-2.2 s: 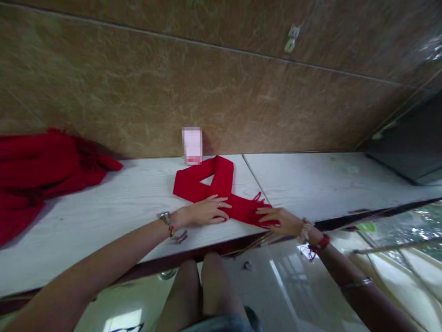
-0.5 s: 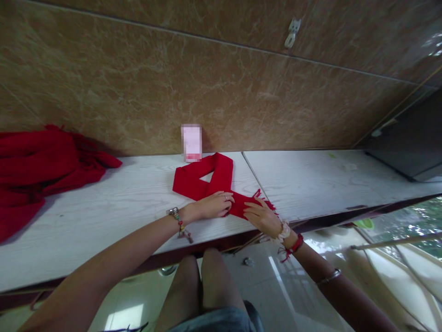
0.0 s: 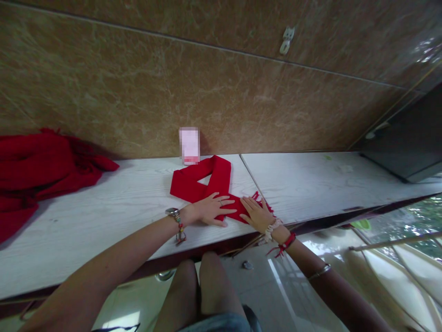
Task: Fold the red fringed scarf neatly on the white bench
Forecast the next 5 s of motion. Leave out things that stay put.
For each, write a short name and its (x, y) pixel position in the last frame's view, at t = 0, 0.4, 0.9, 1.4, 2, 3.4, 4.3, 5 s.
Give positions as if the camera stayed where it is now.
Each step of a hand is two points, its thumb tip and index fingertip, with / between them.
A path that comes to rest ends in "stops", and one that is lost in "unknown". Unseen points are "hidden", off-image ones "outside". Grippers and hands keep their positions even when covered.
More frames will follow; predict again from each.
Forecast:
red fringed scarf: (213, 185) (213, 185) (214, 185) (215, 185) (214, 185) (214, 186) (220, 190) (230, 197)
left hand: (226, 228)/(236, 214) (230, 222)/(238, 213) (229, 223)/(238, 214) (229, 224)/(238, 214) (229, 223)/(238, 214) (229, 222)/(238, 212) (219, 201)/(224, 187) (198, 180)/(198, 168)
right hand: (241, 213)/(240, 199) (253, 209)/(247, 205) (265, 209)/(263, 209) (272, 207)/(273, 211) (270, 206)/(269, 210) (247, 220)/(249, 224) (254, 197)/(253, 200) (237, 176)/(237, 169)

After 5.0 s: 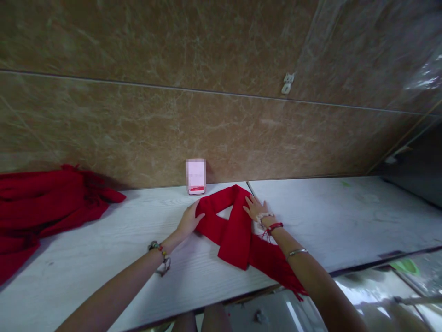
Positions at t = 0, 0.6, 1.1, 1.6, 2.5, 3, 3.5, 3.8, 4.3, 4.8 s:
red fringed scarf: (237, 232) (277, 214) (283, 207) (282, 209) (284, 200) stops
red fringed scarf: hidden hidden hidden hidden hidden hidden hidden hidden (46, 203) (55, 204)
left hand: (202, 213)/(202, 199) (249, 192)/(252, 186) (257, 188)/(261, 182) (256, 189)/(258, 183) (184, 224)/(191, 216) (130, 226)/(141, 219) (29, 240)/(17, 226) (30, 235)/(9, 225) (35, 233)/(13, 223) (34, 234)/(12, 223)

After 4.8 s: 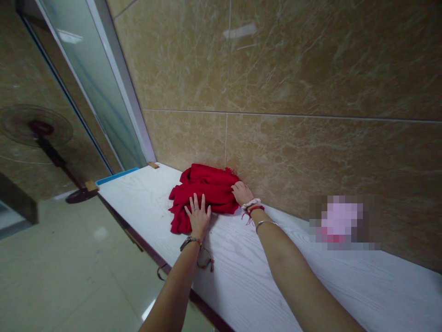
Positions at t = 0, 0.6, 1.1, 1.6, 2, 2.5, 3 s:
red fringed scarf: (220, 192) (233, 195) (251, 209) (234, 208) (229, 202) (236, 203) (264, 229)
left hand: (208, 206)/(203, 195) (211, 208)/(206, 195) (222, 219)/(222, 201) (224, 219)/(223, 201) (224, 219)/(222, 200) (221, 217)/(222, 200) (219, 218)/(230, 210)
right hand: (232, 191)/(230, 189) (262, 196)/(257, 194) (294, 225)/(289, 219) (232, 206)/(234, 183) (236, 206)/(230, 191) (247, 198)/(240, 199) (300, 237)/(289, 236)

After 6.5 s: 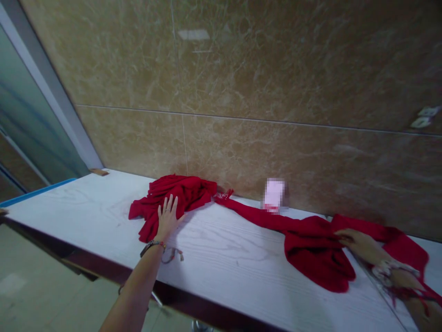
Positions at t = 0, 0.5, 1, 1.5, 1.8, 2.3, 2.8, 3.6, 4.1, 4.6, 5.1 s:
red fringed scarf: (307, 242) (270, 222) (270, 222) (270, 222) (270, 222) (270, 222) (270, 222) (304, 247) (298, 250) (293, 250) (289, 257)
crumpled red scarf pile: (169, 200) (176, 199) (174, 191) (177, 185) (178, 184) (175, 188) (175, 192) stops
left hand: (185, 211)/(176, 198) (184, 216)/(173, 201) (178, 210)/(166, 193) (178, 198)/(169, 181) (177, 196)/(169, 179) (176, 206)/(161, 188) (178, 220)/(161, 201) (242, 225)/(236, 207) (250, 219)/(247, 211) (255, 228)/(255, 217) (258, 228)/(263, 217)
right hand: (340, 232)/(334, 236) (219, 220)/(214, 202) (183, 206)/(186, 185) (180, 196)/(182, 180) (180, 194)/(182, 180) (184, 198)/(182, 186) (196, 211)/(191, 198) (304, 225)/(301, 218) (293, 234)/(288, 229) (290, 234)/(290, 227) (283, 242)/(284, 246)

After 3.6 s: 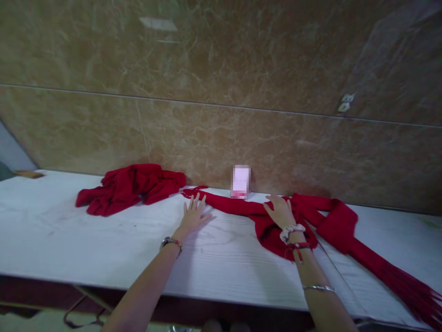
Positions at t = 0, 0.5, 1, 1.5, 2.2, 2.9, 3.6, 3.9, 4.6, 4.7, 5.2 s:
red fringed scarf: (269, 227) (265, 231) (261, 231) (257, 238) (258, 239) (260, 235) (260, 237) (262, 239) (254, 237) (255, 237) (253, 233)
left hand: (210, 214)/(204, 196) (218, 207)/(216, 199) (223, 214)/(223, 204) (226, 214)/(231, 203) (228, 212)/(230, 214) (229, 213)/(230, 216) (226, 214)/(229, 212) (219, 209)/(224, 203) (222, 212)/(228, 209) (222, 211)/(229, 207) (222, 212)/(227, 213)
right hand: (265, 204)/(263, 198) (256, 214)/(253, 211) (254, 214)/(255, 208) (246, 222)/(247, 226) (254, 213)/(252, 214) (273, 212)/(267, 205) (260, 212)/(254, 206) (245, 210)/(243, 209) (246, 205)/(243, 206) stops

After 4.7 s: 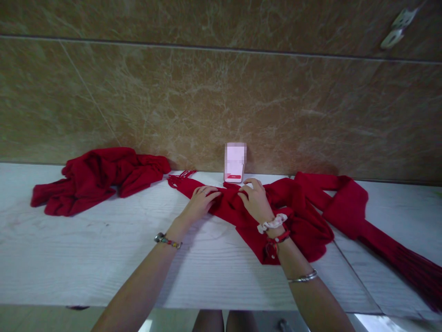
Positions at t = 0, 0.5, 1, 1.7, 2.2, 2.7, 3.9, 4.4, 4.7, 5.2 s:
red fringed scarf: (252, 221) (250, 218) (254, 212) (249, 214) (245, 213) (243, 213) (236, 214) (228, 213) (223, 217) (224, 216)
left hand: (213, 200)/(222, 194) (213, 201)/(219, 202) (206, 201)/(212, 197) (190, 193)/(182, 185) (178, 201)/(178, 190) (207, 205)/(203, 193) (205, 199)/(194, 187) (205, 207)/(199, 195) (212, 205)/(208, 191) (207, 204)/(204, 191)
right hand: (240, 191)/(236, 193) (244, 190)/(239, 191) (258, 184)/(254, 186) (243, 192)/(244, 197) (240, 197)/(235, 190) (244, 194)/(239, 192) (240, 205)/(238, 202) (231, 217)/(230, 210) (231, 236)/(227, 221) (243, 214)/(242, 207)

